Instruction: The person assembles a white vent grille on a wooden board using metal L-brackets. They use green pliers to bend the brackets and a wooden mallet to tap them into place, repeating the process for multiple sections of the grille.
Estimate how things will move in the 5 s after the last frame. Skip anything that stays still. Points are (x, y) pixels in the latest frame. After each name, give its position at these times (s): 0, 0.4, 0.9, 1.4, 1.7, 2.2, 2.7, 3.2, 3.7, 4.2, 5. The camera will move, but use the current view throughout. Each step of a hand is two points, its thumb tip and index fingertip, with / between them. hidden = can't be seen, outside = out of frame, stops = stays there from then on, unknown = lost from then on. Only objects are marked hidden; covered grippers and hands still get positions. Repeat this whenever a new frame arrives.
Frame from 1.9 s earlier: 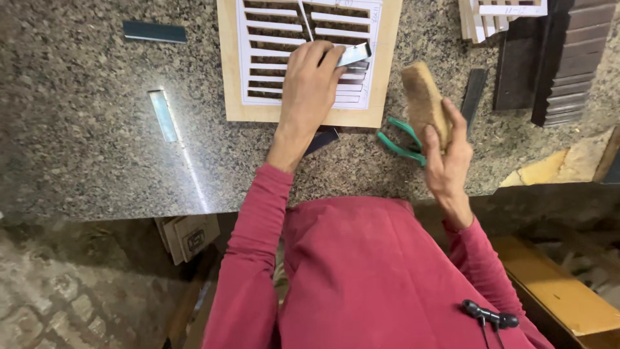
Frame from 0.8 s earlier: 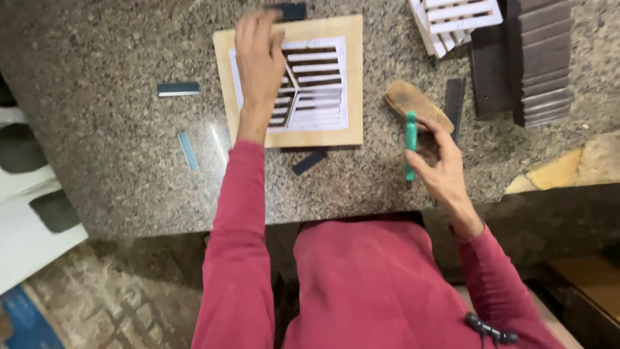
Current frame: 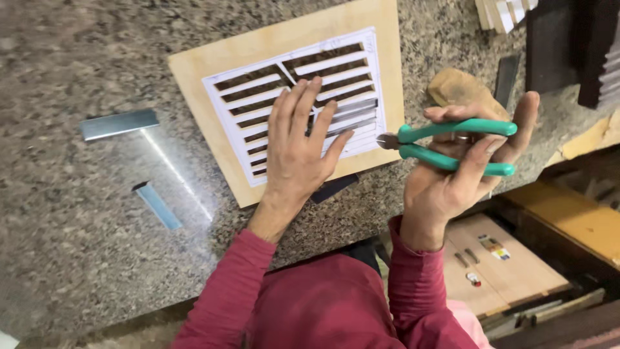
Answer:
green-handled pliers: (441, 146) (427, 142) (426, 141) (423, 137) (419, 135) (391, 117) (371, 104) (367, 104) (431, 109) (425, 143) (408, 135)
left hand: (347, 133)/(330, 105) (357, 136)/(329, 106) (365, 143)/(329, 110) (363, 140)/(329, 108) (363, 138)/(329, 110) (361, 140)/(328, 111) (358, 136)/(326, 110) (354, 135)/(321, 110) (352, 140)/(318, 114) (346, 133)/(324, 109) (285, 126)/(281, 110)
right hand: (504, 144)/(526, 105) (483, 155)/(482, 111) (500, 166)/(513, 125) (491, 162)/(510, 122) (487, 156)/(498, 116) (453, 69)/(429, 88) (403, 19)/(388, 61) (388, 24)/(375, 64) (524, 64)/(490, 38) (485, 144)/(464, 111) (457, 128)/(492, 85)

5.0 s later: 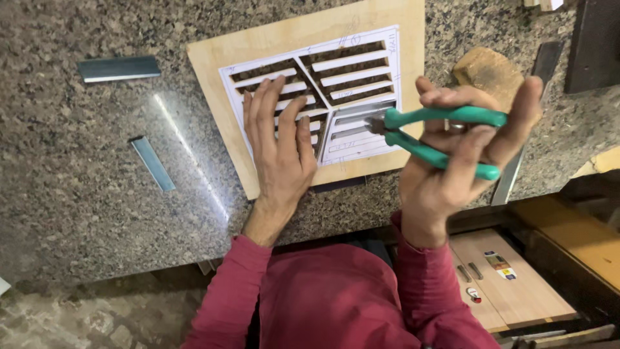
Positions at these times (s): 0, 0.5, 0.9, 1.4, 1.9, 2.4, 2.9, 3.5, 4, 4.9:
green-handled pliers: (431, 136) (392, 150) (399, 156) (397, 161) (436, 136) (459, 120) (559, 143) (457, 139) (425, 136) (412, 118)
blue steel strip: (362, 112) (362, 112) (362, 112) (362, 112) (355, 118) (357, 108) (442, 74) (435, 56) stops
left hand: (303, 117)/(302, 101) (304, 116)/(297, 94) (304, 120)/(297, 98) (298, 119)/(293, 97) (301, 122)/(294, 101) (305, 121)/(293, 97) (314, 126)/(321, 108) (358, 134)/(358, 123) (367, 130)/(358, 124) (367, 129)/(355, 123)
right hand: (485, 132)/(528, 90) (447, 152)/(418, 128) (453, 159)/(420, 129) (426, 138)/(405, 125) (527, 123)/(481, 95) outside/(540, 97) outside (520, 150)/(493, 108) (502, 151)/(477, 115) (486, 108)/(452, 94)

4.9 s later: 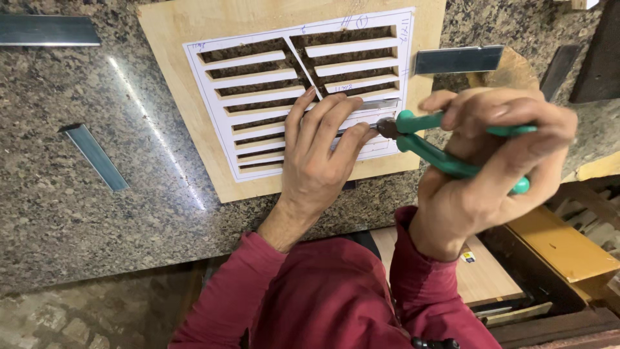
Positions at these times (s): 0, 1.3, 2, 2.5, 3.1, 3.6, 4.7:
green-handled pliers: (448, 142) (500, 176) (483, 151) (463, 157) (500, 166) (479, 156) (502, 209)
left hand: (375, 135)/(363, 128) (372, 134)/(361, 128) (369, 132)/(370, 122) (360, 132)/(374, 120) (358, 131)/(372, 124) (359, 127)/(374, 116) (364, 132)/(367, 122)
right hand: (552, 146)/(501, 117) (539, 155)/(510, 113) (522, 174)/(566, 122) (527, 196)/(502, 152) (590, 204)/outside (551, 185)/(575, 120) (567, 195)/(538, 175)

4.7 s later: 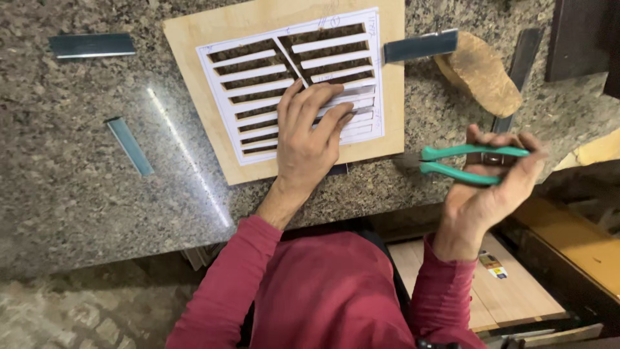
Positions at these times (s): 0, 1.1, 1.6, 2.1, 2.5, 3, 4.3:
green-handled pliers: (459, 163) (446, 260) stops
wooden mallet block: (479, 74) (466, 79) (455, 77) (458, 130) (435, 132) (362, 124) (448, 112)
blue steel strip: (420, 46) (413, 62) (334, 98) (341, 104) (339, 104) (329, 112) (342, 108)
left hand: (344, 116)/(344, 106) (396, 89)/(400, 55) (315, 111)/(321, 100) (316, 119)/(330, 113) (314, 120)/(332, 112) (312, 124)/(325, 111) (270, 9)/outside
right hand: (539, 159)/(513, 145) (452, 112)/(503, 80) (455, 110)/(490, 79) (470, 165)/(479, 136) (418, 157)/(461, 132) (373, 168)/(384, 134) (454, 141)/(477, 110)

